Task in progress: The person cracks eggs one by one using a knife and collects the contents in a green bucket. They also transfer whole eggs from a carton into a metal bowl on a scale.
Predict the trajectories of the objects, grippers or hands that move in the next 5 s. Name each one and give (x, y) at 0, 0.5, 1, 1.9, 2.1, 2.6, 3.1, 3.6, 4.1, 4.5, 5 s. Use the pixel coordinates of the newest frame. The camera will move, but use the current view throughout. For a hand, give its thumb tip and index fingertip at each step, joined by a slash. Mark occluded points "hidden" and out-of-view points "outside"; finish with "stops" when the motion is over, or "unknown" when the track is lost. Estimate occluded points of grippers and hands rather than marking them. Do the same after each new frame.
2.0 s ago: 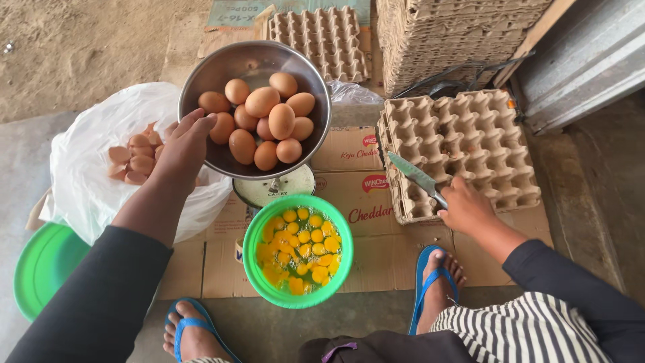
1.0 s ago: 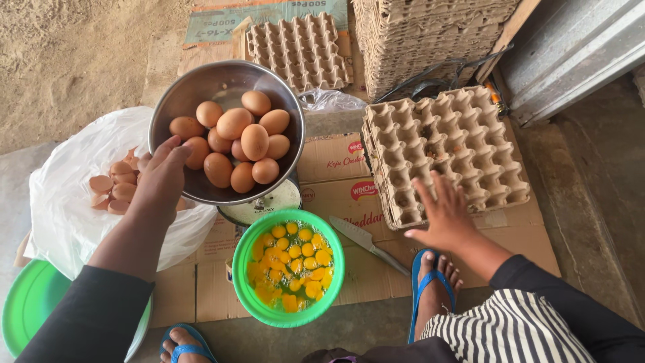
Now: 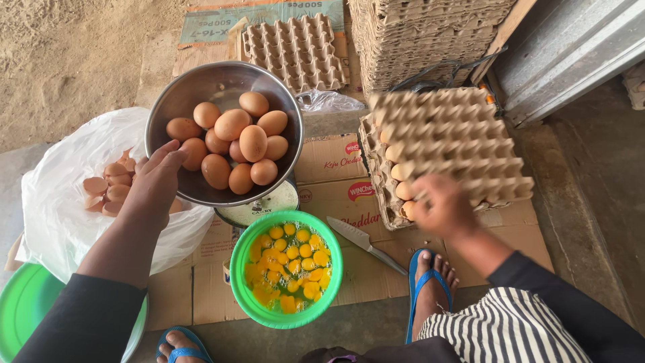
empty cardboard egg tray: (451, 149) (306, 91) (145, 26) (137, 33) (146, 81) stops
brown egg: hidden hidden hidden hidden hidden hidden hidden hidden (441, 152) (395, 124) (313, 73)
large brown egg: hidden hidden hidden hidden hidden hidden (431, 211) (442, 194) (453, 178) hidden hidden
left hand: (184, 149)/(180, 141) (180, 153)/(180, 143) (192, 157)/(191, 145) (188, 160)/(189, 147) (191, 162)/(191, 148) (187, 155)/(183, 143) (188, 152)/(185, 143) (185, 152)/(180, 144) (163, 127)/(150, 127) (158, 132)/(146, 130) (164, 138)/(165, 134)

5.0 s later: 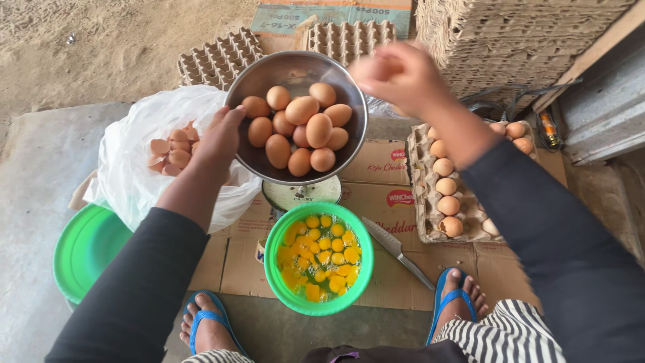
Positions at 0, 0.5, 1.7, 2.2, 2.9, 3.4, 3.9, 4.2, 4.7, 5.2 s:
brown egg: (385, 67) hidden (308, 63) stops
pinkish brown egg: (365, 73) hidden (286, 76) stops
pale egg: hidden hidden (482, 218) (477, 203) (490, 203) (480, 183) (467, 157) (423, 157) (353, 158) (266, 158)
brown egg: (448, 206) (448, 206) (448, 206) (448, 206) (478, 178) hidden hidden hidden hidden (242, 142)
brown egg: (446, 186) (446, 186) (446, 186) (446, 186) (446, 186) (438, 179) (432, 132) (258, 119) stops
left hand: (239, 106)/(236, 104) (248, 111)/(235, 108) (246, 112)/(226, 106) (250, 113)/(227, 107) (250, 118)/(230, 111) (249, 119)/(233, 110) (251, 120)/(232, 114) (236, 110)/(226, 112) (242, 115)/(223, 115) (236, 118)/(223, 113)
right hand: (368, 91)/(379, 64) (298, 77)/(299, 68) (487, 232)/(477, 213) (466, 180)/(468, 188) (480, 183)/(474, 173) (436, 178)/(453, 176) (430, 135)/(444, 127) (264, 142)/(267, 111) (239, 160)/(242, 125) (421, 135)/(411, 110)

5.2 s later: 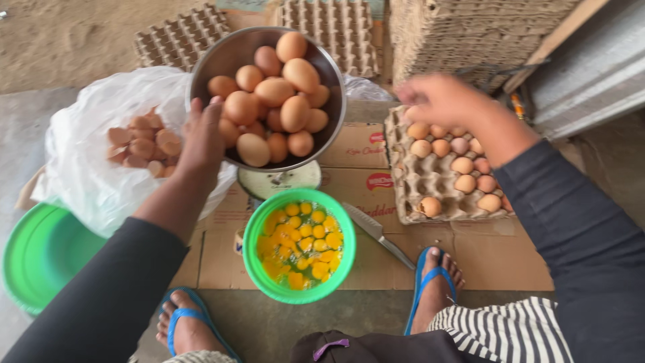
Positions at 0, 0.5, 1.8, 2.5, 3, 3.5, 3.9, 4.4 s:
brown egg with a hole: (481, 164) hidden (485, 174) (494, 149) (496, 126) (467, 122) (383, 111) (271, 102)
brown egg: (465, 184) (460, 182) hidden (507, 173) (497, 156) (474, 156) (400, 149) (311, 131)
left hand: (216, 102)/(200, 97) (208, 94)/(195, 92) (209, 93)/(195, 94) (210, 95)/(196, 94) (209, 98)/(198, 97) (211, 98)/(200, 96) (259, 114)/(209, 81) (300, 126)/(276, 92)
right hand: (407, 120)/(396, 95) (464, 188)/(458, 174) (473, 178)/(490, 170) (505, 144)/(484, 150) (509, 118)/(476, 126) (485, 107)/(443, 128) (403, 75)/(368, 125) (296, 66)/(282, 95)

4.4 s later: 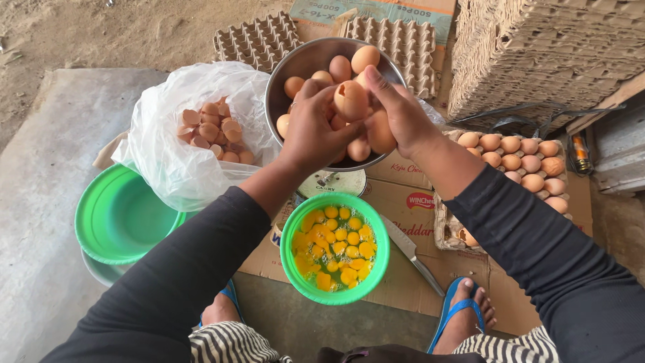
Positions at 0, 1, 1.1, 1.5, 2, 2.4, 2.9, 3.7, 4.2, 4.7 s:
brown egg with a hole: (351, 100) (338, 112) (337, 113) (333, 116) stops
light brown egg: (534, 234) (534, 234) (534, 234) (534, 234) (531, 232) (605, 229) hidden hidden hidden hidden
left hand: (368, 127)/(351, 93) (340, 148)/(335, 116) (340, 151)/(336, 112) (336, 137)/(338, 89) (329, 134)/(334, 64) (331, 122)/(318, 44) (335, 121)/(312, 42) (329, 114)/(311, 40) stops
right hand: (378, 70)/(355, 97) (364, 103)/(374, 97) (383, 101)/(394, 90) (559, 152)/(561, 148) (531, 245)/(530, 226) (589, 205)/(591, 215) (551, 240)/(568, 246) (539, 238)/(559, 248) (538, 239)/(565, 241) (540, 237)/(565, 240)

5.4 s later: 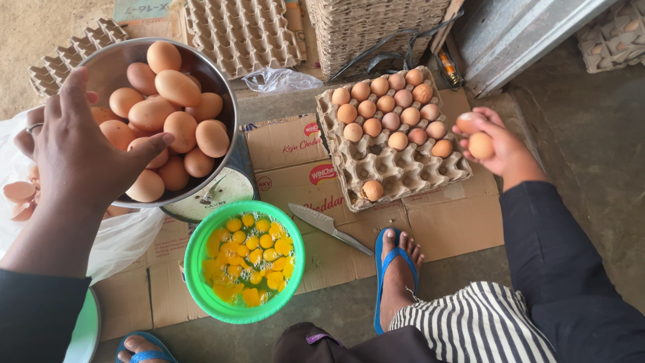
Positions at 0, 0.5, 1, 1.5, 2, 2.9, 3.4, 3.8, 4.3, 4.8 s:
light brown egg: (481, 145) (469, 128) (456, 110) hidden hidden hidden hidden (198, 74) stops
pinkish brown egg: (470, 123) hidden hidden hidden hidden (133, 84) stops
orange-brown egg: (441, 148) (445, 147) (424, 91) (220, 101) (216, 105) stops
left hand: (163, 147)/(78, 76) (165, 149)/(82, 79) (146, 163)/(52, 102) (167, 200)/(79, 137) (177, 210)/(96, 142) (177, 214)/(86, 142) (181, 211)/(90, 142) (183, 208)/(82, 143) (177, 214)/(75, 142) (177, 212)/(77, 142)
right hand: (477, 122)/(475, 112) (433, 154)/(456, 144) (422, 92)/(432, 90) (239, 111)/(230, 81) (207, 71)/(195, 61) (152, 51)/(174, 41) (178, 53)/(201, 55) (258, 6)/(264, 12) (411, 125)/(409, 111) (403, 149)/(397, 130)

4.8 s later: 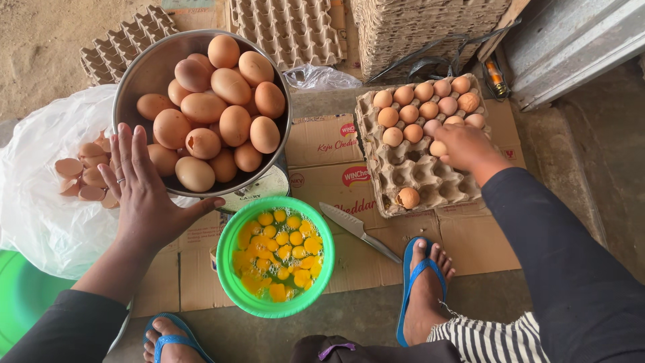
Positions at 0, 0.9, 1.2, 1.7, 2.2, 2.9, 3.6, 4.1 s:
light brown egg: (439, 148) (226, 108) (188, 117) (196, 119) (200, 113) stops
pinkish brown egg: (462, 150) (462, 150) (462, 150) (462, 150) (462, 150) (462, 150) (456, 145) (355, 119)
right hand: (443, 158)/(439, 139) (240, 119)/(241, 83) (194, 126)/(203, 97) (199, 130)/(204, 100) (280, 60)/(283, 37) (475, 126)/(479, 115) (463, 155)/(461, 139) (364, 133)/(355, 107)

